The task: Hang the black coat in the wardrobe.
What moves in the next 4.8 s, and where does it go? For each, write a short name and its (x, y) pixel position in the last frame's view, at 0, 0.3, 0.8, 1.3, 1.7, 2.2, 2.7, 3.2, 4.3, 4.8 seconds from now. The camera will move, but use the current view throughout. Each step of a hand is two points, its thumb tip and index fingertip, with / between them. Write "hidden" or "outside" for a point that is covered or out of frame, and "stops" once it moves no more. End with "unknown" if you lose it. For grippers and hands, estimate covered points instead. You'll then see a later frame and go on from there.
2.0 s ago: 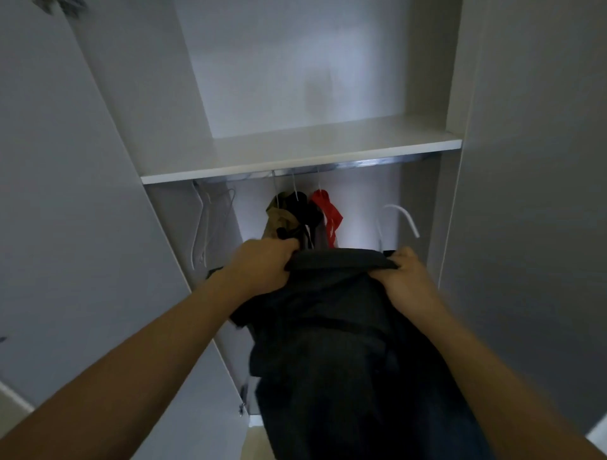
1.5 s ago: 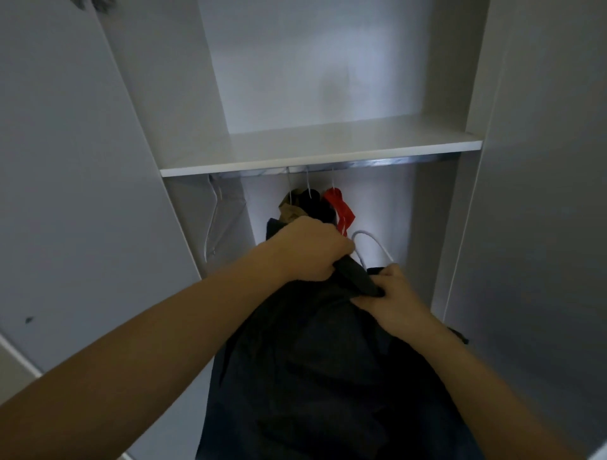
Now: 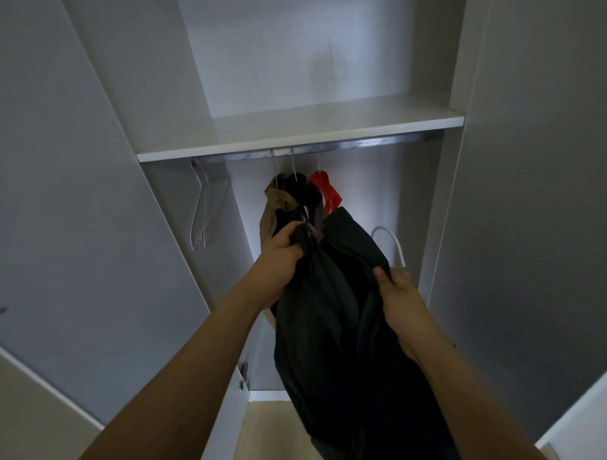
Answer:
black coat: (351, 351) (353, 345) (356, 379) (346, 389) (352, 400) (366, 409) (370, 403) (377, 406) (385, 415) (384, 413)
white clothes hanger: (389, 261) (392, 260) (396, 280) (349, 276) (362, 284) (372, 306) (367, 301) (366, 298) (364, 307) (365, 305)
left hand: (308, 245)/(322, 238) (326, 216)/(324, 233) (321, 285)/(338, 283) (330, 279)/(326, 280) (324, 280)/(323, 267) (326, 296)/(345, 279) (337, 294)/(347, 299) (341, 292)/(343, 292) (353, 305)/(353, 304) (349, 299)/(350, 299)
right hand: (378, 264)/(371, 269) (383, 264)/(374, 272) (377, 300)/(382, 255) (344, 292)/(338, 304) (365, 288)/(362, 300) (383, 296)/(369, 306) (368, 306)/(368, 313) (367, 303)/(363, 318) (361, 316)/(369, 335) (367, 316)/(378, 327)

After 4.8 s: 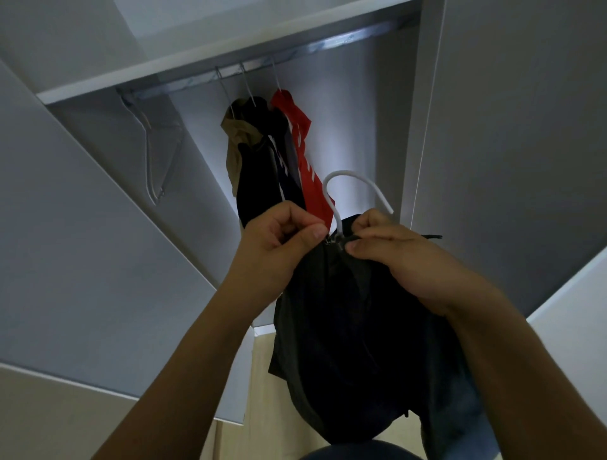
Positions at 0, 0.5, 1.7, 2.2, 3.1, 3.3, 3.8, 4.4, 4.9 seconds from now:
black coat: (370, 341) (368, 346) (382, 309) (372, 297) (353, 314) (354, 316) (355, 302) (383, 301) (358, 303)
white clothes hanger: (340, 232) (334, 237) (370, 168) (376, 173) (345, 218) (353, 218) (372, 187) (384, 168) (354, 175)
left hand: (321, 229)/(322, 229) (326, 240)/(326, 237) (336, 286)/(333, 288) (308, 210)/(310, 229) (293, 197)/(302, 217) (272, 198)/(279, 218) (261, 234)/(247, 212) (355, 230)/(340, 250) (317, 233)/(322, 253)
right hand: (343, 244)/(357, 254) (337, 252)/(350, 262) (362, 177)/(353, 194) (351, 176)/(353, 182) (333, 236)/(332, 245) (342, 241)/(345, 251) (362, 202)/(362, 211) (374, 191)/(374, 195) (349, 186)/(359, 204)

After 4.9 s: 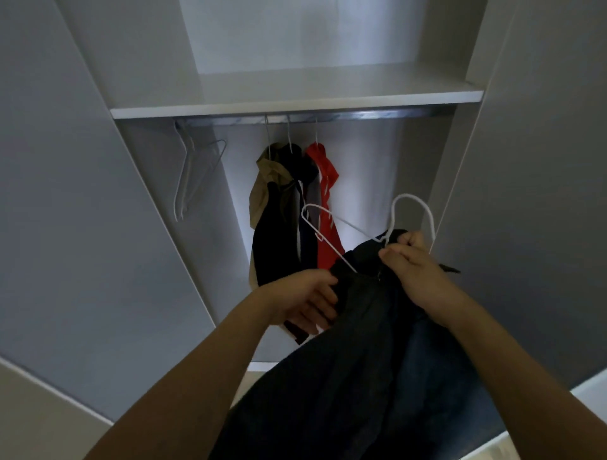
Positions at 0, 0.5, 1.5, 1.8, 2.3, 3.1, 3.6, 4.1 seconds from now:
black coat: (370, 365) (392, 355) (373, 293) (394, 293) (377, 296) (344, 299) (378, 288) (392, 312)
white clothes hanger: (385, 241) (416, 242) (423, 234) (451, 219) (445, 210) (385, 206) (420, 153) (436, 171)
left hand: (339, 287)/(338, 305) (331, 297)/(326, 299) (326, 164)/(334, 166) (295, 163)/(289, 169) (270, 221)/(265, 216) (331, 144)/(338, 146) (374, 200)/(356, 208) (381, 271)/(372, 283)
right hand: (378, 250)/(386, 269) (408, 230)/(430, 270) (415, 229)/(439, 253) (451, 211)/(465, 238) (445, 200)/(447, 229) (346, 238)/(382, 236) (399, 185)/(402, 210) (420, 206)/(427, 228)

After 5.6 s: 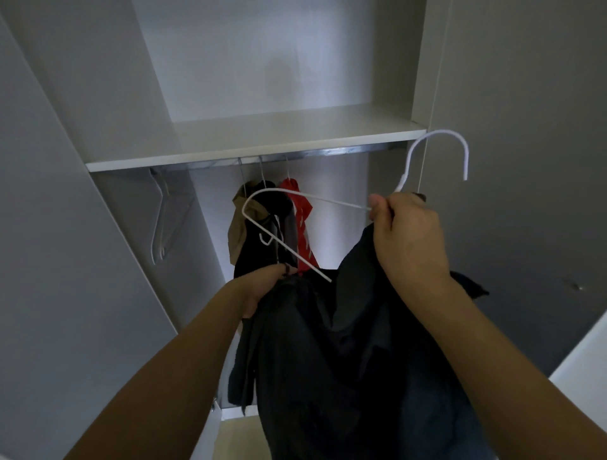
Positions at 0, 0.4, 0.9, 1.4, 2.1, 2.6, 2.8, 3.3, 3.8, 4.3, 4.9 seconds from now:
black coat: (365, 356) (379, 339) (392, 303) (341, 294) (290, 295) (336, 300) (343, 303) (335, 351) (327, 373) (319, 382) (318, 380)
white clothes hanger: (389, 201) (399, 186) (409, 140) (403, 160) (317, 176) (348, 151) (361, 132) (367, 233) (352, 233) (330, 256) (341, 255)
left hand: (301, 274)/(296, 285) (304, 279)/(304, 277) (353, 272)/(356, 259) (255, 163)/(255, 177) (269, 94)/(272, 94) (316, 337)/(302, 300) (280, 313)/(286, 318) (270, 269)/(279, 245) (284, 283)/(302, 271) (293, 289)/(303, 282) (297, 277)/(298, 296)
right hand: (376, 195)/(378, 218) (383, 179)/(410, 198) (406, 127)/(431, 141) (401, 158)/(384, 144) (259, 240)/(293, 190) (325, 159)/(314, 166) (346, 168)/(334, 116) (366, 258)/(325, 235) (317, 285)/(324, 280) (308, 304)/(312, 300) (310, 300)/(310, 285)

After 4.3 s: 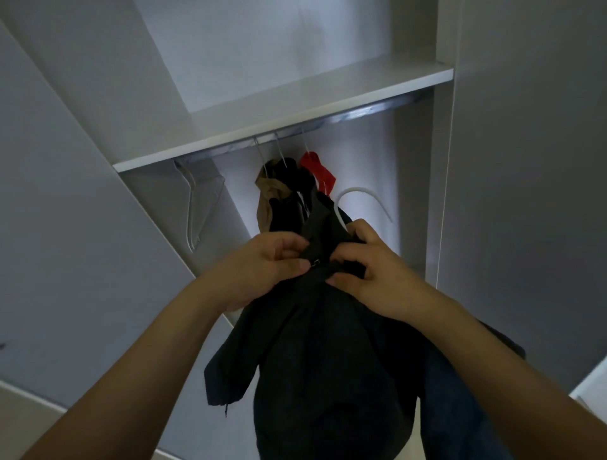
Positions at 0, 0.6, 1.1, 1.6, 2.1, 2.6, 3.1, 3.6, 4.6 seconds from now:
black coat: (341, 356) (340, 354) (335, 357) (334, 368) (337, 356) (343, 342) (332, 324) (342, 317) (335, 302)
white clothes hanger: (344, 228) (356, 225) (346, 238) (339, 246) (364, 229) (360, 212) (366, 189) (357, 184) (353, 157)
left hand: (308, 264)/(318, 257) (310, 252)/(314, 272) (299, 283)/(305, 288) (312, 283)/(314, 293) (316, 276)/(313, 294) (331, 272)/(319, 296) (300, 279)/(287, 296) (322, 250)/(311, 273) (320, 256)/(297, 280)
right hand: (325, 278)/(329, 275) (327, 275)/(325, 260) (319, 270)/(317, 275) (317, 280)/(318, 285) (336, 245)/(336, 260) (331, 233)/(328, 247) (334, 207)/(335, 223) (326, 209)/(330, 229) (327, 181)/(329, 198)

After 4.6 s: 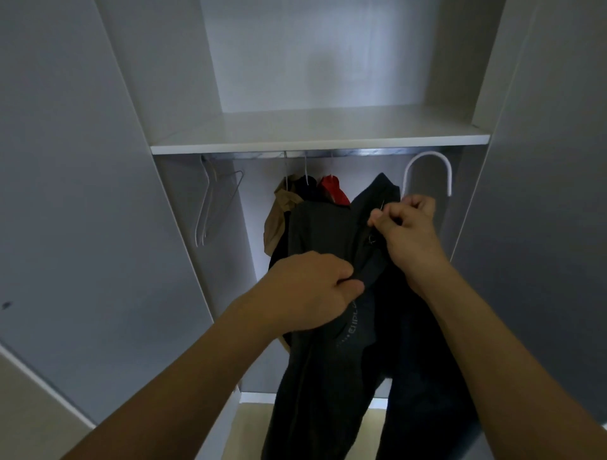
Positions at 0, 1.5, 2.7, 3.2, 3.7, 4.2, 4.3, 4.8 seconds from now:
black coat: (365, 327) (374, 320) (393, 320) (390, 326) (379, 313) (349, 313) (346, 310) (371, 293)
white clothes hanger: (404, 194) (397, 186) (431, 160) (390, 207) (373, 210) (368, 208) (360, 219) (378, 231)
left hand: (362, 280)/(335, 298) (366, 248)/(348, 262) (350, 253)/(339, 272) (362, 241)/(343, 265) (303, 242)/(296, 248) (324, 256)/(307, 281) (319, 263)/(303, 288) (361, 259)/(355, 279)
right hand: (374, 210)/(372, 227) (377, 206)/(386, 212) (392, 173)/(385, 180) (362, 146)/(356, 165) (365, 131)/(353, 159) (341, 165)/(338, 175) (334, 183)/(334, 191) (369, 205)/(371, 195)

